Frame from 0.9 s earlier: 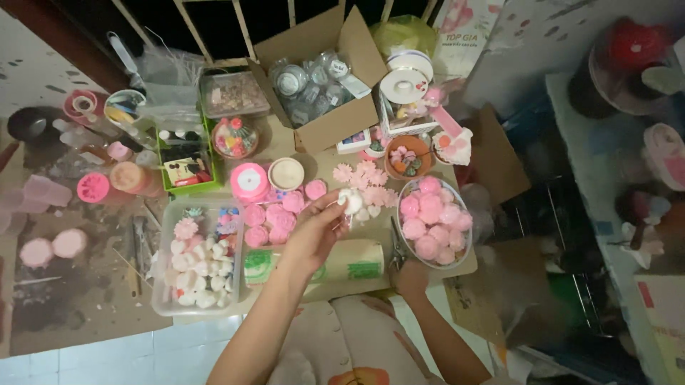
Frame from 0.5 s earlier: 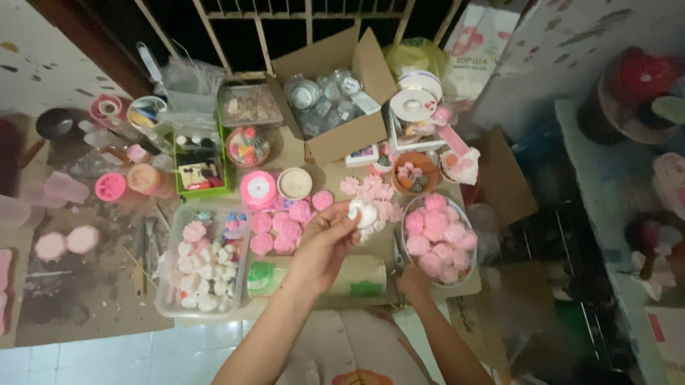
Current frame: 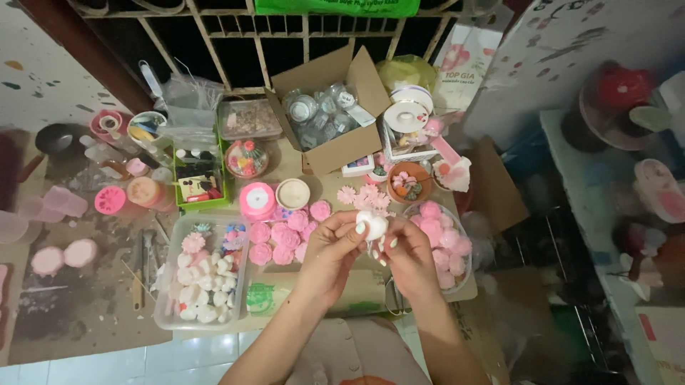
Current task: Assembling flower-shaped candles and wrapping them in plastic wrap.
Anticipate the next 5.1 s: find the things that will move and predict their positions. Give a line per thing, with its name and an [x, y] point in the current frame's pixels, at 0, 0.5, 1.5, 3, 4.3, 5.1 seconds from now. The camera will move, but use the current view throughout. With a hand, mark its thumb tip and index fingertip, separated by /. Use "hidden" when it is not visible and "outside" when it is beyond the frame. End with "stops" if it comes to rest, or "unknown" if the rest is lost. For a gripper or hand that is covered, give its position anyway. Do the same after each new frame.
small white molded candle: [371, 225] [381, 240] [387, 263] [391, 268] [404, 277] [400, 220]
left hand: [361, 229]/[365, 217] [368, 239]/[376, 230] [376, 258]/[387, 246] [385, 274]/[390, 254] [403, 290]/[408, 245] [401, 230]/[397, 186]
right hand: [390, 238]/[386, 239] [390, 250]/[389, 228] [408, 284]/[407, 265] [407, 280]/[416, 268] [418, 290]/[419, 275] [419, 223]/[423, 211]

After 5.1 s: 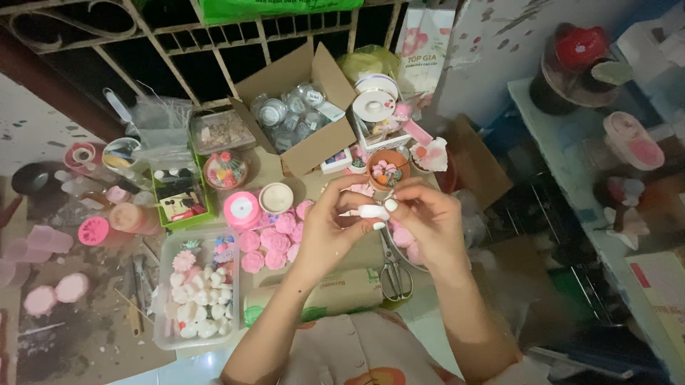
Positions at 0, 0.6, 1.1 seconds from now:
small white molded candle: [372, 212] [371, 241] [346, 257]
left hand: [374, 222]/[364, 179] [370, 246]/[369, 199] [349, 267]/[349, 255]
right hand: [391, 211]/[393, 199] [381, 236]/[371, 227] [368, 280]/[360, 281]

